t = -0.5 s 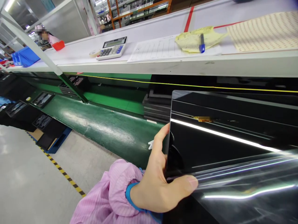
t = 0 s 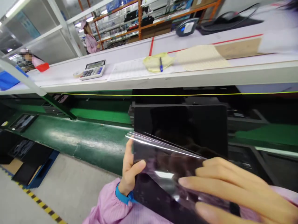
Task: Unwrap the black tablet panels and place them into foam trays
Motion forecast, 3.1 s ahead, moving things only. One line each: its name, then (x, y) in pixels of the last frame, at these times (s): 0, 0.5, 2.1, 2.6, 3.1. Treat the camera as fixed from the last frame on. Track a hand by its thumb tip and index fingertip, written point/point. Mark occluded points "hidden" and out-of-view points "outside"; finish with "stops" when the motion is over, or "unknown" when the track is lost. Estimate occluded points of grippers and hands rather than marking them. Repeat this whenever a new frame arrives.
black tablet panel: (181, 159) (172, 166) (196, 172) (182, 174) (183, 169)
clear protective film: hidden (164, 155) (173, 121) (165, 126) (161, 123)
left hand: (141, 158)/(134, 135) (135, 157)/(129, 137) unknown

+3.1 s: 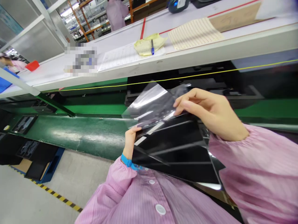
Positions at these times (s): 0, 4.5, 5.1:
black tablet panel: (175, 146) (188, 147) (189, 150)
clear protective film: (151, 106) hidden (162, 124)
left hand: (142, 126)/(141, 123) (141, 154)/(130, 122) unknown

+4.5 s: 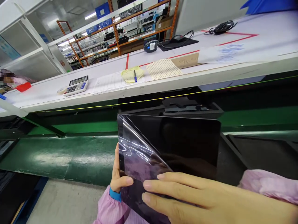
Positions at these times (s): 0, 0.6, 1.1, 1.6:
black tablet panel: (169, 165) (170, 168) (172, 170) (171, 158)
clear protective film: hidden (144, 147) (148, 128) (151, 126)

